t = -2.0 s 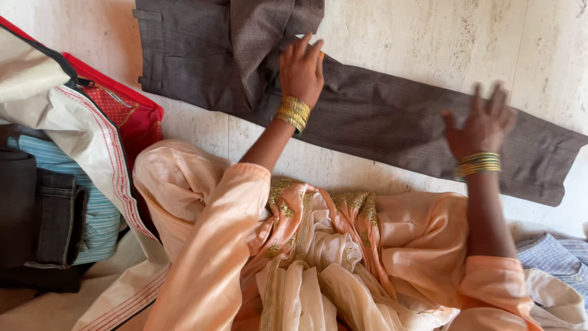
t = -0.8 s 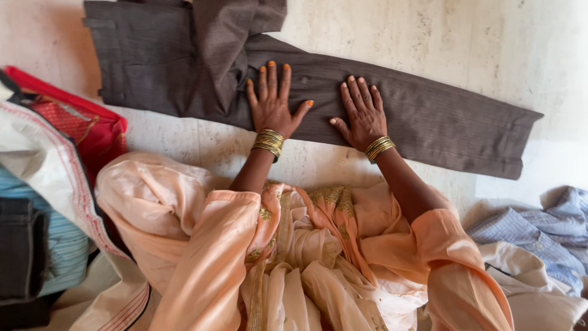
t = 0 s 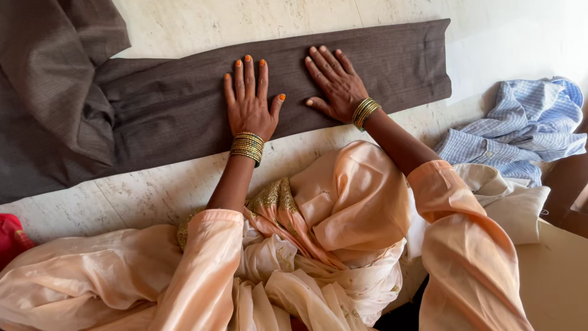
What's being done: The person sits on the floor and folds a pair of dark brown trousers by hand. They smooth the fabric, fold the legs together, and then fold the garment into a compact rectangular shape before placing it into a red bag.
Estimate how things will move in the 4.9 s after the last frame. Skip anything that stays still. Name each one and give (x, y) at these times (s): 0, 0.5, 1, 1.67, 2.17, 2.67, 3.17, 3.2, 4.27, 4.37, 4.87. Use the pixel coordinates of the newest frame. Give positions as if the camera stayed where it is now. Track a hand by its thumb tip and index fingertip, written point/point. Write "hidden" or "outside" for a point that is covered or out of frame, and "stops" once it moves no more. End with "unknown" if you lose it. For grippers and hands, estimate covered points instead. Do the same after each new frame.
dark brown trousers: (188, 106) (188, 106) (188, 106) (188, 106) (171, 99) (188, 97) (200, 85) (199, 86) (203, 97) (205, 95) (214, 89)
left hand: (287, 94)/(263, 59) (285, 94)/(259, 59) (283, 94)/(257, 60) (214, 104)/(179, 73) (60, 34)/(53, 34) outside (193, 110)/(149, 80) (194, 110)/(149, 81) (185, 115)/(144, 85) (184, 112)/(146, 85) (216, 125)/(215, 122)
right hand: (309, 96)/(317, 52) (407, 39)/(440, 14) (377, 56)/(408, 25) (283, 94)/(290, 50) (285, 78)/(300, 37) (283, 78)/(300, 36) (348, 68)/(350, 58) (353, 63)/(359, 50) (446, 39)/(457, 22) (433, 53)/(447, 49) (446, 55)/(462, 32)

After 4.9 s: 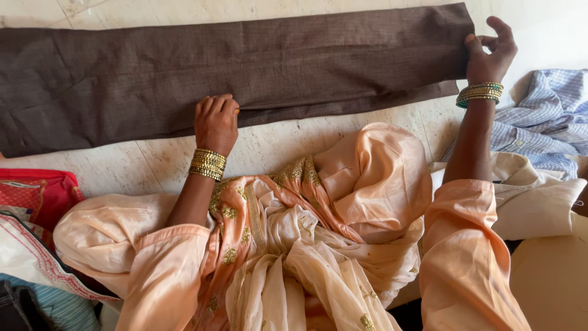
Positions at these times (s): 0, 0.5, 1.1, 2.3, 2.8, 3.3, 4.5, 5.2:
dark brown trousers: (234, 74) (224, 75) (199, 84) (221, 61) (230, 66) (238, 71) stops
left hand: (236, 110)/(235, 107) (280, 86)/(267, 66) (272, 72)/(239, 38) (34, 50)/(29, 62) unknown
right hand: (472, 42)/(490, 17) (387, 56)/(400, 26) (389, 34)/outside (366, 49)/(397, 9) (368, 41)/(400, 4) (374, 37)/(403, 3) (398, 35)/outside (414, 25)/outside

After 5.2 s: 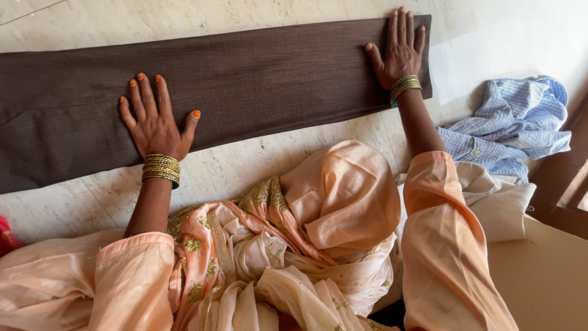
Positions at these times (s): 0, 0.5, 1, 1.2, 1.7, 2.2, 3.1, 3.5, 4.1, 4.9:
left hand: (198, 109)/(155, 76) (267, 114)/(233, 80) (263, 113)/(230, 80) (263, 114)/(230, 81) (262, 114)/(229, 82) (265, 109)/(234, 78) (167, 73)/(126, 50) (232, 86)/(209, 52) (111, 80)/(74, 55) outside
right hand: (365, 43)/(394, 10) (341, 89)/(356, 50) (351, 112)/(350, 108) (372, 109)/(370, 106) (358, 115)/(353, 103) (376, 72)/(399, 43) (371, 40)/(403, 11) (226, 92)/(225, 51) (223, 89)/(236, 45) (233, 83)/(239, 39)

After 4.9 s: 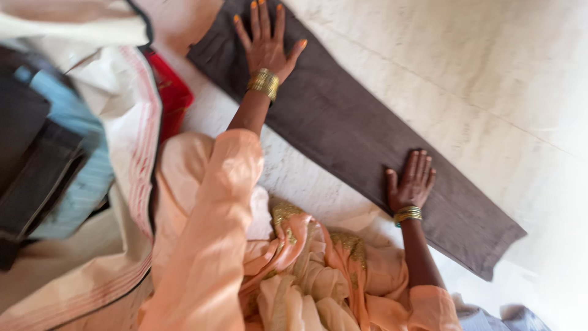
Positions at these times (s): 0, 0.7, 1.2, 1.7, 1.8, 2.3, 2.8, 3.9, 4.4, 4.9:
dark brown trousers: (345, 120) (345, 120) (345, 120) (345, 120) (345, 120) (345, 120) (342, 139) (337, 128) (334, 123) (334, 123)
left hand: (307, 43)/(285, 10) (384, 169)/(395, 137) (408, 181)/(416, 154) (406, 180)/(413, 153) (407, 180)/(413, 153) (404, 181)/(409, 154) (411, 207)/(418, 179) (402, 172)/(408, 149) (409, 182)/(412, 155) (426, 191)/(431, 162)
right hand: (391, 169)/(418, 151) (429, 183)/(461, 169) (393, 186)/(416, 163) (479, 219)/(510, 212) (496, 226)/(526, 226) (456, 213)/(486, 206) (494, 260)/(508, 271) (447, 197)/(466, 192) (435, 167)/(463, 166) (430, 177)/(457, 171)

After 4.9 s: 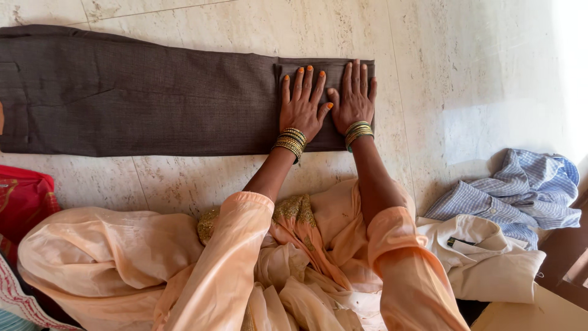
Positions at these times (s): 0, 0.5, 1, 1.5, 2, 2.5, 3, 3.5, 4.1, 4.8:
dark brown trousers: (188, 99) (195, 86) (188, 99) (192, 103) (192, 103) (189, 105) (193, 108) (196, 106) (196, 106) (184, 103)
left hand: (335, 102)/(324, 69) (329, 107)/(313, 74) (257, 85)/(272, 78) (283, 95)/(277, 69) (289, 113)/(281, 92) (328, 76)/(323, 76) (333, 101)/(337, 81) (303, 114)/(286, 75) (168, 82)/(126, 63) (290, 126)/(268, 91)
right hand: (337, 84)/(360, 59) (363, 94)/(385, 82) (351, 80)/(350, 70) (288, 91)/(304, 64) (344, 103)/(346, 104) (329, 142)/(332, 141) (319, 138)/(326, 128) (289, 104)/(305, 75) (301, 98)/(323, 73) (311, 100)/(334, 92)

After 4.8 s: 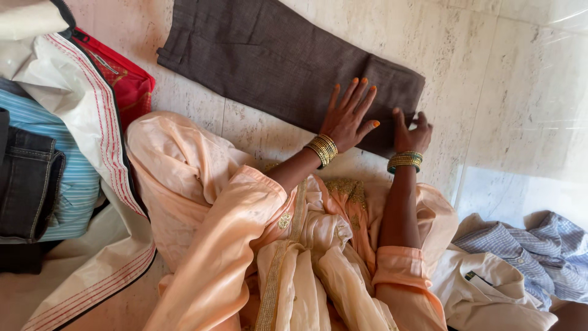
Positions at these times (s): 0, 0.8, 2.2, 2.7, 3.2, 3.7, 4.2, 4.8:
dark brown trousers: (289, 74) (303, 78) (311, 81) (337, 97) (341, 93) (327, 104) (329, 107) (375, 97)
left hand: (375, 124)/(368, 88) (367, 103)/(363, 75) (373, 112)/(356, 82) (336, 74)/(320, 58) (329, 104)/(318, 75) (318, 102)/(311, 77) (313, 96)/(289, 67) (322, 111)/(323, 87)
right hand: (398, 109)/(419, 110) (366, 105)/(382, 85) (386, 118)/(391, 113) (354, 94)/(374, 72) (331, 100)/(360, 81) (329, 119)/(335, 96) (336, 89)/(373, 73) (399, 127)/(419, 115)

